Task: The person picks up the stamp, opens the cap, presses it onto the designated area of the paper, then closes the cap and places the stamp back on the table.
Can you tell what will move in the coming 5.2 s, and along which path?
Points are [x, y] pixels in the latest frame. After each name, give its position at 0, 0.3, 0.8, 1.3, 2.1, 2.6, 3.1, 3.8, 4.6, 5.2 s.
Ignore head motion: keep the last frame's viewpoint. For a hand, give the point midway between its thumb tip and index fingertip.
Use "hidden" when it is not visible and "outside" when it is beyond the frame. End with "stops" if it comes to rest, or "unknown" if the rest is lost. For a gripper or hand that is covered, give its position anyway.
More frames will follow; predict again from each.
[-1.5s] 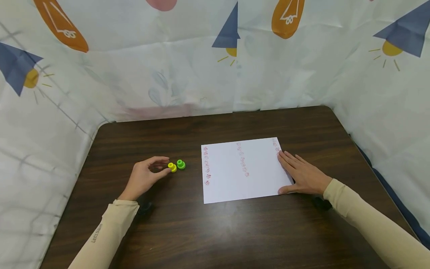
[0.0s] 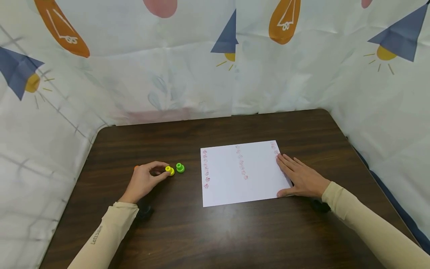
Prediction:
yellow stamp: [169, 170] [169, 169] [170, 163] [170, 158] [180, 151] [185, 147] [196, 148] [206, 143] [224, 154] [229, 157]
yellow stamp cap: [171, 173] [171, 172] [173, 166] [175, 161] [185, 153] [192, 149] [202, 149] [212, 145] [230, 156] [236, 159]
left hand: [160, 171] [160, 170] [160, 165] [161, 160] [170, 152] [175, 148] [185, 147] [196, 144] [214, 154] [220, 158]

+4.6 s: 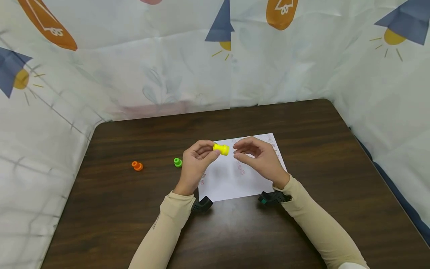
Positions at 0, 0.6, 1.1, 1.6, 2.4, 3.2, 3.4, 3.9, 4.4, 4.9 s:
yellow stamp: [220, 149] [226, 152] [226, 152] [226, 152] [225, 152] [229, 156] [231, 159] [234, 162] [240, 168] [241, 173]
yellow stamp cap: [227, 151] [233, 154] [233, 154] [234, 153] [236, 152] [247, 141] [250, 138] [255, 136] [259, 135] [259, 135]
left hand: [211, 149] [217, 153] [217, 154] [217, 154] [216, 153] [221, 157] [223, 160] [228, 164] [234, 170] [236, 175]
right hand: [229, 153] [226, 155] [226, 156] [227, 155] [229, 154] [241, 142] [244, 140] [250, 137] [254, 136] [254, 136]

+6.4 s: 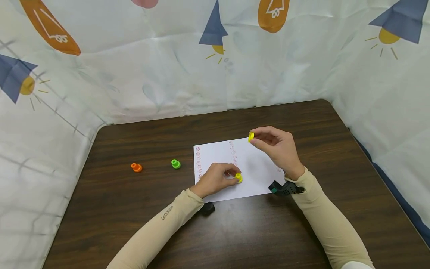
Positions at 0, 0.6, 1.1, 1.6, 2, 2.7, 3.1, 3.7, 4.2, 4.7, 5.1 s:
yellow stamp: [239, 177] [239, 178] [239, 178] [239, 178] [239, 178] [239, 179] [237, 176] [229, 171] [220, 162] [213, 157] [212, 157]
yellow stamp cap: [251, 137] [250, 138] [249, 138] [248, 137] [249, 138] [249, 139] [248, 140] [241, 145] [238, 148] [237, 151] [233, 153]
left hand: [233, 179] [233, 181] [232, 181] [232, 181] [232, 181] [234, 181] [232, 179] [223, 174] [212, 165] [204, 159] [204, 159]
right hand: [246, 138] [245, 139] [244, 139] [243, 139] [244, 139] [244, 141] [242, 142] [235, 148] [233, 151] [231, 153] [228, 157]

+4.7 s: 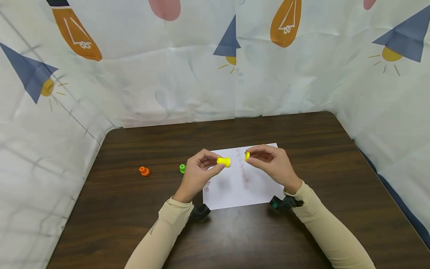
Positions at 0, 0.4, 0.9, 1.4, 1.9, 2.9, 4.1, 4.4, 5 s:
yellow stamp: [224, 161] [223, 162] [226, 165] [229, 166] [229, 167] [230, 167] [218, 167] [208, 167] [187, 164]
yellow stamp cap: [247, 156] [244, 159] [238, 164] [237, 166] [237, 167] [236, 169] [223, 171] [213, 170] [191, 166]
left hand: [215, 163] [215, 164] [217, 167] [220, 168] [221, 169] [222, 170] [209, 168] [200, 168] [177, 165]
right hand: [242, 159] [239, 162] [233, 168] [231, 170] [231, 171] [230, 172] [233, 172] [241, 169] [261, 172]

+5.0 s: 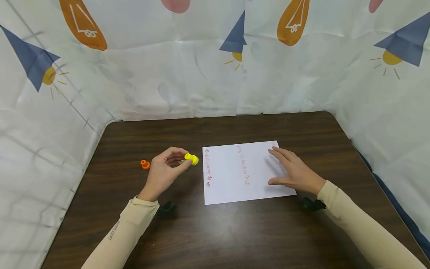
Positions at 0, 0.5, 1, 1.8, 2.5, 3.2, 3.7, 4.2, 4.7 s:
yellow stamp: [191, 158] [171, 158] [157, 157] [153, 162] stops
yellow stamp cap: [196, 161] [176, 160] [162, 159] [157, 164] [156, 167] [156, 169] [156, 169] hidden hidden
left hand: [182, 159] [161, 157] [147, 157] [143, 163] [143, 164] [144, 166] [143, 161] [157, 160] [173, 164]
right hand: [263, 168] [272, 174] stops

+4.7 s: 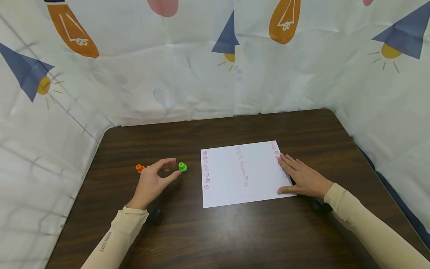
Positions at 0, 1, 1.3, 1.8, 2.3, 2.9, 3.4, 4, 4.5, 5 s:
green stamp: [182, 167] [182, 167] [182, 167] [183, 166] [183, 166] [182, 165] [182, 164] [186, 163] [196, 159] [207, 153]
left hand: [169, 168] [172, 164] [174, 165] [175, 165] [175, 166] [174, 166] [174, 165] [178, 163] [188, 159] [198, 155]

